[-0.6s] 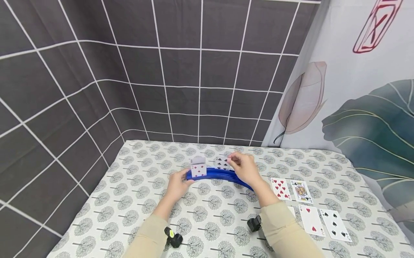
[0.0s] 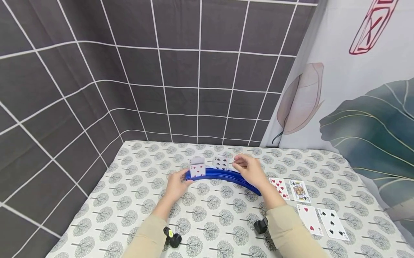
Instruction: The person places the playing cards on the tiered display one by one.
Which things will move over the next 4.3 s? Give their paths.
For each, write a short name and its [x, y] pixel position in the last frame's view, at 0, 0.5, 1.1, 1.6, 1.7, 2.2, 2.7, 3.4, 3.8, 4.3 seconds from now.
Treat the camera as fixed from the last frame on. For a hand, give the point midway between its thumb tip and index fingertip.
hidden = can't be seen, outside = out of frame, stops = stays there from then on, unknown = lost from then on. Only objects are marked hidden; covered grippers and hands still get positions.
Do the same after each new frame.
right hand: [236, 164] [244, 166] [255, 166] [263, 167] [264, 168] [270, 169] [276, 172] [286, 177] [291, 180] [297, 184]

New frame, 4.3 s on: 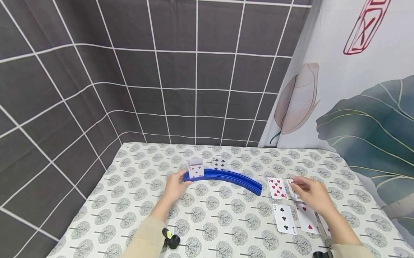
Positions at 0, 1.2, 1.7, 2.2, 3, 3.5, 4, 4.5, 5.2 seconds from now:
five of spades playing card: [331, 221] [331, 221] [331, 221] [331, 221] [332, 223] [332, 217] [332, 210] [322, 198] [304, 188]
right hand: [295, 183] [313, 194] [322, 202] [328, 210] [332, 217] [334, 206] [337, 196] [333, 190] [316, 181]

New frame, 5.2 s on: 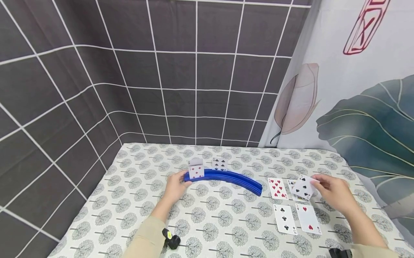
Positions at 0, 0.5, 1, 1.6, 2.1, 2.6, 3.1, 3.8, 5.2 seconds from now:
five of spades playing card: [303, 188] [292, 183] [285, 180] [276, 177] [268, 175] [261, 173] [253, 171] [242, 170] [222, 169]
right hand: [316, 181] [303, 176] [295, 174] [286, 170] [277, 168] [271, 166] [262, 164] [250, 165] [228, 166]

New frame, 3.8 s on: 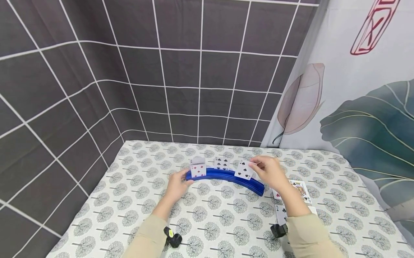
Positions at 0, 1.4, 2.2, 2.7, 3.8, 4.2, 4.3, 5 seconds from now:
five of spades playing card: [245, 170] [225, 168] [221, 169] stops
right hand: [252, 165] [230, 165] [225, 166] [228, 166] [248, 166] [256, 167] [258, 167] [268, 168]

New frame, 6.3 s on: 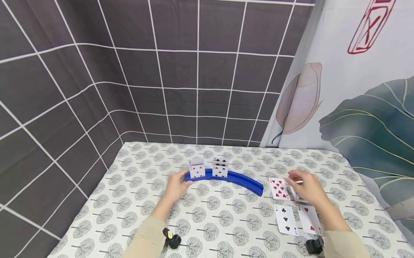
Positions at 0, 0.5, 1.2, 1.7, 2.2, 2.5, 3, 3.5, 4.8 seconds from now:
king of spades playing card: [296, 193] [296, 193] [298, 190] [298, 190] [300, 191] [301, 190] [300, 179] [293, 172] [269, 169]
right hand: [291, 177] [295, 183] [299, 188] [301, 187] [306, 184] [309, 181] [311, 173] [304, 168] [278, 163]

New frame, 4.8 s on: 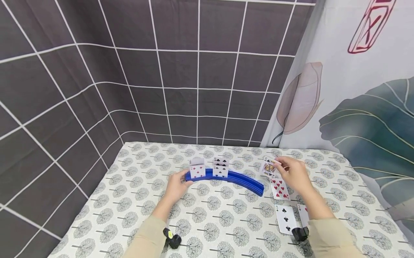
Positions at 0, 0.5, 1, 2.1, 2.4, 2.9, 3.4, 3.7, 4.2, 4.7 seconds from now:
king of spades playing card: [270, 168] [262, 167] [256, 165] [243, 166] [243, 167] stops
right hand: [278, 163] [271, 162] [264, 160] [251, 161] [249, 162] [247, 164] [248, 164] [249, 166] [255, 171] [266, 174]

